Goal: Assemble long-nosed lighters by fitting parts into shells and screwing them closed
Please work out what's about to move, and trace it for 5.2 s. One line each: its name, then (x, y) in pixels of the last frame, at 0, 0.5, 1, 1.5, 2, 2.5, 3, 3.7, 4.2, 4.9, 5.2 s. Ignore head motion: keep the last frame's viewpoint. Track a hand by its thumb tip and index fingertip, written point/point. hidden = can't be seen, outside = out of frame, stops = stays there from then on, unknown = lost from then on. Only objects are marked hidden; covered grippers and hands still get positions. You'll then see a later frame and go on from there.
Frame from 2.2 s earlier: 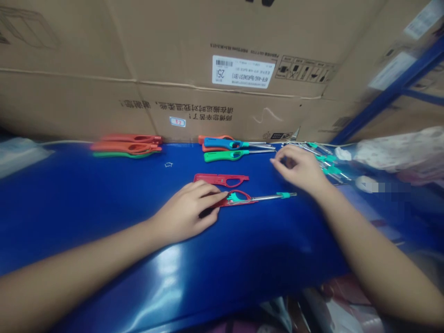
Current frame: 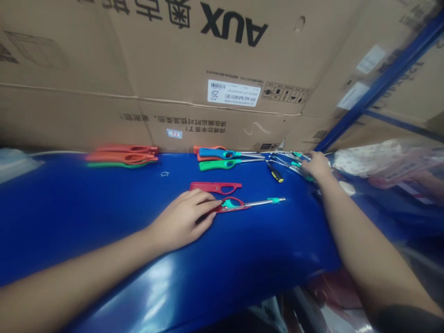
small clear gas tank: hidden hidden hidden (227, 182) (211, 196) (211, 194) (211, 197) (212, 203) stops
left hand: (213, 213)/(224, 205) (213, 213)/(225, 206) (212, 213)/(225, 206) (217, 211)/(225, 195) (215, 203)/(219, 198) (213, 200)/(215, 197) (213, 202)/(219, 195) (213, 209)/(218, 199) (216, 202)/(219, 196) stops
right hand: (302, 163)/(303, 156) (295, 161)/(298, 159) (296, 156)/(302, 152) (230, 194)/(238, 198) (228, 215)/(228, 204) (230, 211)/(228, 212) (229, 203)/(231, 204) (228, 207)/(230, 206) (229, 201)/(230, 201) stops

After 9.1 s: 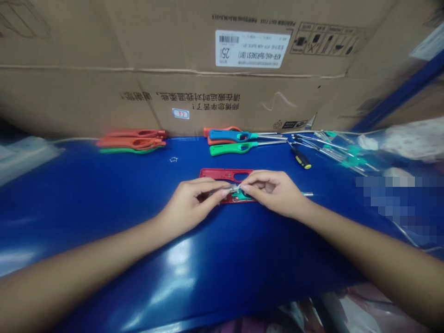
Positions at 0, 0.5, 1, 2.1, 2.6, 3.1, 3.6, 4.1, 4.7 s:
small clear gas tank: (228, 190) (228, 193) (226, 192) (228, 192) (228, 193) (226, 192) (227, 191) (223, 197) (222, 197)
left hand: (227, 194)/(233, 187) (228, 196)/(234, 191) (228, 199)/(234, 190) (229, 196)/(235, 189) (230, 198)/(236, 191) (229, 197)/(234, 190) (230, 198)/(236, 191) (222, 201)/(224, 198) (219, 200)/(222, 198)
right hand: (240, 189)/(239, 190) (240, 191)/(239, 195) (243, 187)/(242, 190) (241, 187)/(241, 191) (240, 188)/(240, 193) (241, 188)/(242, 191) (241, 189)/(241, 192) (245, 184)/(243, 189) (248, 198)/(243, 196)

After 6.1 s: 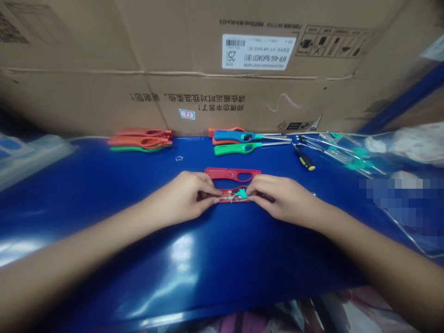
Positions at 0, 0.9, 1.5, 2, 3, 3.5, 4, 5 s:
red lighter cover half: (233, 174) (233, 174) (233, 174) (233, 174) (233, 174) (233, 174) (233, 174) (254, 162)
left hand: (219, 199)/(226, 198) (218, 198)/(224, 197) (217, 198)/(222, 198) (227, 204)/(233, 201) (229, 208)/(244, 198) (227, 204)/(241, 195) (229, 203)/(241, 193) (229, 201)/(236, 189)
right hand: (252, 197)/(250, 199) (250, 207)/(233, 196) (249, 211)/(232, 199) (252, 198)/(244, 195) (265, 180)/(253, 180) (265, 194)/(264, 196) (264, 184)/(257, 182) (268, 167)/(271, 168)

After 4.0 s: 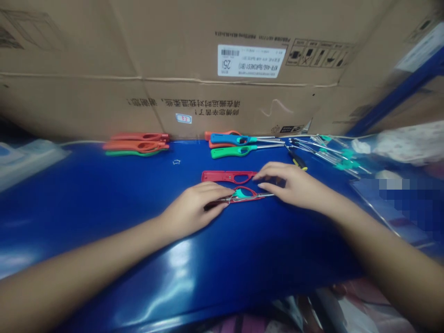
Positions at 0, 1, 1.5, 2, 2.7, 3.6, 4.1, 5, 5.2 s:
red lighter cover half: (229, 177) (250, 164) (243, 178) (242, 186) (234, 194) stops
left hand: (227, 205)/(238, 194) (227, 203)/(233, 191) (224, 191)/(227, 165) (221, 198)/(227, 180) (214, 205)/(221, 190) (215, 205)/(221, 192) stops
right hand: (260, 185)/(253, 183) (263, 169)/(266, 169) (261, 173)/(252, 170) (253, 190)/(245, 177) (245, 202)/(238, 187) stops

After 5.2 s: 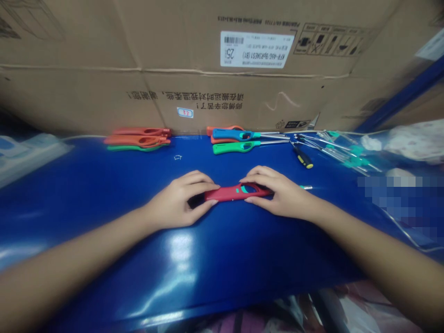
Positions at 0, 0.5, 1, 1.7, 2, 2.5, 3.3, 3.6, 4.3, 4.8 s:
red lighter shell with green trigger and metal nozzle: (236, 198) (235, 196) (233, 195) (235, 193) (235, 188) (234, 187) (250, 197) (248, 198) (242, 189) (243, 185)
red lighter cover half: (235, 192) (234, 191) (232, 190) (235, 188) (235, 183) (234, 183) (251, 201) (249, 202) (243, 187) (244, 182)
left hand: (214, 201)/(224, 190) (214, 202)/(224, 191) (214, 202)/(221, 189) (214, 201)/(223, 188) (213, 197)/(220, 184) (216, 196)/(217, 189) (238, 202)/(251, 190) (243, 211)/(253, 195) (235, 197)/(243, 185) (234, 191)/(239, 182)
right hand: (248, 199)/(239, 185) (250, 198)/(242, 187) (253, 195)/(248, 193) (255, 194)/(254, 191) (256, 189)/(253, 181) (260, 185)/(260, 183) (254, 183)/(261, 196) (253, 187)/(259, 201) (260, 193)/(248, 186) (267, 189)/(262, 188)

